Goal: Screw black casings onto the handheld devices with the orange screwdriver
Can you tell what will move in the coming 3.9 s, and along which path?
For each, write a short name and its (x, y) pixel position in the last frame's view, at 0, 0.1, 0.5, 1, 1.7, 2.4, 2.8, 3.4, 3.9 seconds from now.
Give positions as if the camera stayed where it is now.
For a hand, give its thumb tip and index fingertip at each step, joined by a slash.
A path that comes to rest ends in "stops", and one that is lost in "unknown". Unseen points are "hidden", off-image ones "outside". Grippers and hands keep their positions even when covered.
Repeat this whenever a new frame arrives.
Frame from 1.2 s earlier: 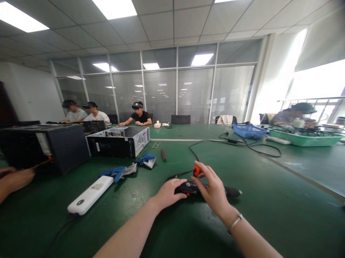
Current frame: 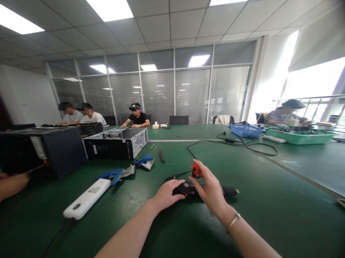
orange-handled screwdriver: (195, 171) (196, 171) (199, 169) (182, 210) (191, 228) stops
right hand: (195, 177)/(194, 161) (195, 176)/(195, 160) (199, 175)/(206, 158) (184, 216)/(177, 207) (178, 207)/(181, 206) (189, 196)/(187, 186) (190, 195)/(186, 183) (187, 193)/(184, 181) (211, 194)/(202, 183)

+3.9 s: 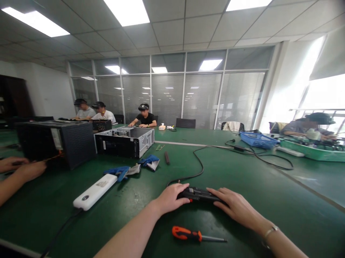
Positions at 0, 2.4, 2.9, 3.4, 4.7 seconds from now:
black corded electric driver body: (205, 195) hidden hidden (313, 205) (313, 205)
black plastic casing: (201, 192) hidden hidden (275, 190) (235, 186)
left hand: (190, 202)/(190, 185) (185, 200)/(187, 193) stops

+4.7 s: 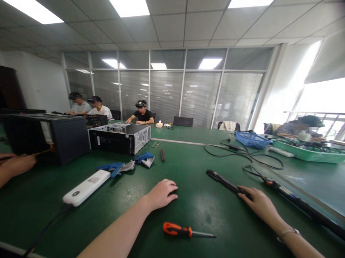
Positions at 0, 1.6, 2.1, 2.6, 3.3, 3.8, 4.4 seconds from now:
black corded electric driver body: (300, 204) (300, 204) (280, 197) (265, 192) (203, 185) (197, 187) (199, 187)
black plastic casing: (227, 184) (195, 206) stops
left hand: (178, 198)/(181, 190) (177, 214)/(176, 198) stops

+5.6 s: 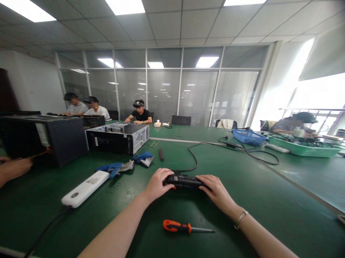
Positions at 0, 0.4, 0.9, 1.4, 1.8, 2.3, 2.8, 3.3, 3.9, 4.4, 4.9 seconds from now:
right hand: (201, 186)/(196, 178) (200, 187)/(195, 179) (200, 185)/(194, 178) (201, 185)/(195, 176) (203, 184)/(200, 178) (203, 184)/(199, 177) (204, 183)/(200, 177) (204, 184)/(200, 178) (204, 186)/(201, 180) (204, 187)/(200, 180) (204, 191)/(202, 184)

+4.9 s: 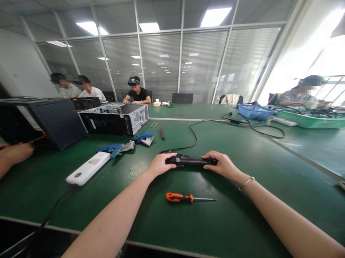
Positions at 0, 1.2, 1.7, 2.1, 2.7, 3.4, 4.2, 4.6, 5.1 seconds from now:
orange-handled screwdriver: (187, 199) (191, 155) (186, 158) (185, 156) (182, 155) (185, 146) (186, 147) stops
left hand: (175, 166)/(178, 155) (175, 168)/(178, 156) (175, 168)/(178, 155) (175, 167)/(177, 154) (177, 166)/(179, 155) (180, 171)/(181, 161) (183, 166)/(183, 163) stops
right hand: (205, 166)/(203, 159) (191, 160)/(193, 144) (188, 163)/(183, 147) (190, 161)/(185, 147) (184, 158)/(181, 146) (187, 150)/(188, 132) (189, 153)/(191, 136) (192, 152)/(194, 135) (189, 154)/(192, 137)

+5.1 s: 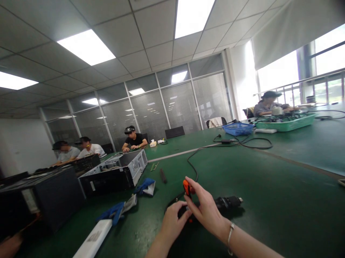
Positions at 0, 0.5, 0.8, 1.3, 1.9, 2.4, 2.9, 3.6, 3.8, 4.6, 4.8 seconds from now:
orange-handled screwdriver: (188, 191) (189, 190) (189, 190) (189, 191) (195, 183) (189, 182) (186, 180) (187, 179) stops
right hand: (189, 197)/(186, 179) (189, 195)/(186, 179) (190, 195)/(187, 178) (189, 196)/(186, 179) (194, 189)/(196, 173) (190, 188)/(188, 171) (185, 185)/(182, 170) (189, 183)/(186, 167) stops

